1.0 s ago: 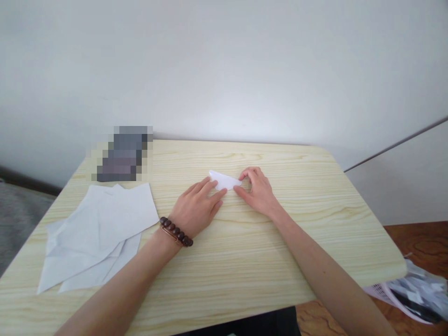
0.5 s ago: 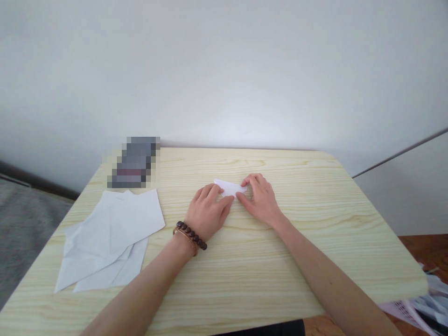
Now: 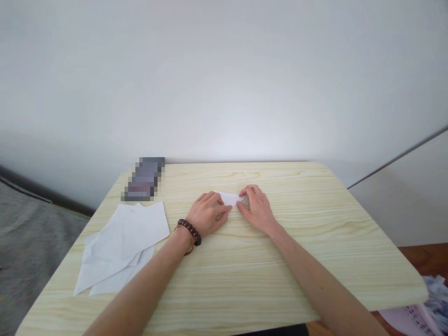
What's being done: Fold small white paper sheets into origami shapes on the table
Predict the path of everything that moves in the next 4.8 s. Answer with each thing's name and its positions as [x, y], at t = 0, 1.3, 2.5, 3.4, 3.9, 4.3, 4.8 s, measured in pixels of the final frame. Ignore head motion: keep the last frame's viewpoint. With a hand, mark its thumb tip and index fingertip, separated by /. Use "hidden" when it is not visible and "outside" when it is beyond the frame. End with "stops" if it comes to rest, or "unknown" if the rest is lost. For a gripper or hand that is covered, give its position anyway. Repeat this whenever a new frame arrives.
small folded white paper: [230, 199] [230, 197] [231, 203] [230, 207] stops
left hand: [226, 212]/[232, 211] [227, 214]/[233, 209] [224, 207]/[224, 196] [223, 204]/[225, 201] [223, 205]/[224, 205] stops
right hand: [240, 202]/[240, 197] [238, 202]/[241, 194] [235, 205]/[234, 195] [233, 209]/[233, 202] [236, 205]/[232, 202] [238, 207]/[233, 205] [243, 209]/[235, 206]

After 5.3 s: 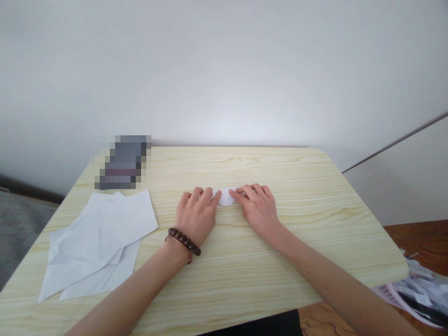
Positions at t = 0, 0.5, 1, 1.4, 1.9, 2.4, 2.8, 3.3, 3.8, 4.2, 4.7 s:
left hand: [211, 203]/[220, 196] [208, 199]/[212, 198] [217, 196]/[219, 190] [223, 201]/[222, 190] [220, 198]/[220, 194] [220, 194]/[220, 193] [220, 190]/[221, 191] [222, 197]/[218, 197] [223, 198]/[223, 200] [223, 199]/[222, 195] [219, 192]/[223, 191]
right hand: [241, 198]/[230, 194] [247, 196]/[236, 193] [236, 197]/[235, 195] [234, 200]/[236, 197] [234, 201]/[235, 197] [236, 198]/[234, 199] [237, 194]/[234, 195] [237, 198]/[237, 194] [232, 202]/[235, 200] [231, 201]/[231, 200] [233, 194]/[234, 197]

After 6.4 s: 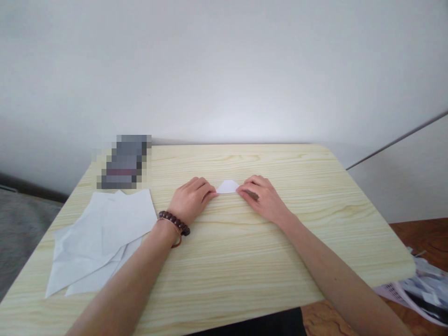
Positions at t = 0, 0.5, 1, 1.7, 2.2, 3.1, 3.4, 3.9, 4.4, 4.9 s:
left hand: [217, 192]/[213, 195] [216, 192]/[213, 194] [218, 191]/[218, 188] [218, 189]/[220, 191] [217, 190]/[219, 191] [221, 193]/[222, 189] [220, 190]/[221, 191] [221, 191]/[219, 190] [224, 191]/[225, 189] [224, 194]/[222, 190]
right hand: [241, 193]/[237, 193] [238, 190]/[236, 183] [239, 190]/[234, 184] [242, 188]/[234, 184] [242, 188]/[233, 183] [241, 193]/[227, 189] [239, 193]/[231, 190] [238, 192]/[231, 185] [236, 193]/[230, 186] [240, 195]/[233, 191]

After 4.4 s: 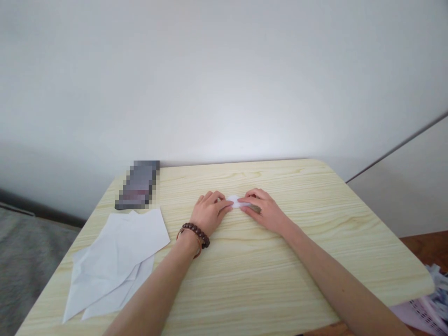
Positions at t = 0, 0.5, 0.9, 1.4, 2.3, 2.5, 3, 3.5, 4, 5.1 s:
right hand: [242, 208]/[237, 202] [246, 209]/[240, 206] [243, 212]/[238, 204] [240, 211]/[236, 203] [243, 208]/[237, 205] [244, 208]/[237, 205] [242, 211]/[239, 209] [244, 209]/[240, 208] [250, 201]/[246, 204] [252, 200]/[244, 195]

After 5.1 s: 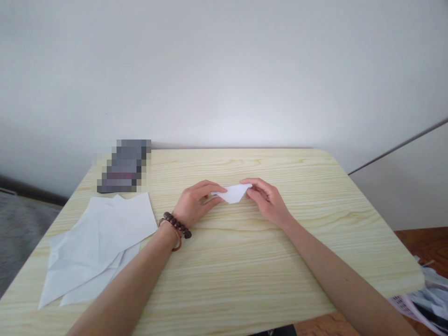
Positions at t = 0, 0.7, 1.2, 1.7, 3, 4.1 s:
left hand: [223, 197]/[226, 193] [225, 199]/[226, 197] [220, 192]/[219, 193] [224, 199]/[222, 193] [227, 203]/[233, 200] [226, 201]/[231, 200]
right hand: [248, 191]/[240, 185] [239, 199]/[236, 201] [239, 204]/[238, 197] [240, 200]/[237, 200] stops

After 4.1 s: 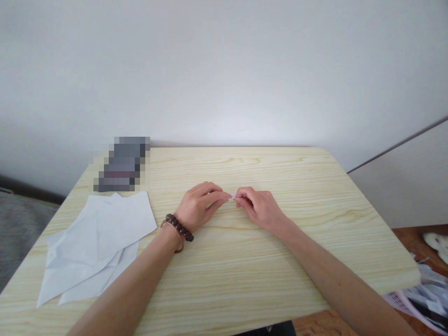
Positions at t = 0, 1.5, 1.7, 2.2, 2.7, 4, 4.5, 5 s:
small folded white paper: [232, 198] [230, 194] [230, 197] [231, 194] [231, 194] [231, 192] [233, 187] [232, 183]
left hand: [226, 200]/[231, 198] [223, 194]/[223, 196] [225, 197]/[225, 197] [222, 193]/[221, 193] [224, 196]/[223, 193] [221, 192]/[225, 194] [219, 189]/[218, 190] [213, 185]/[215, 187]
right hand: [239, 199]/[236, 199] [239, 196]/[237, 195] [237, 201]/[233, 199] [239, 197]/[236, 196] [239, 197]/[236, 196] [239, 197]/[234, 196] [243, 190]/[249, 178] [244, 187]/[250, 186]

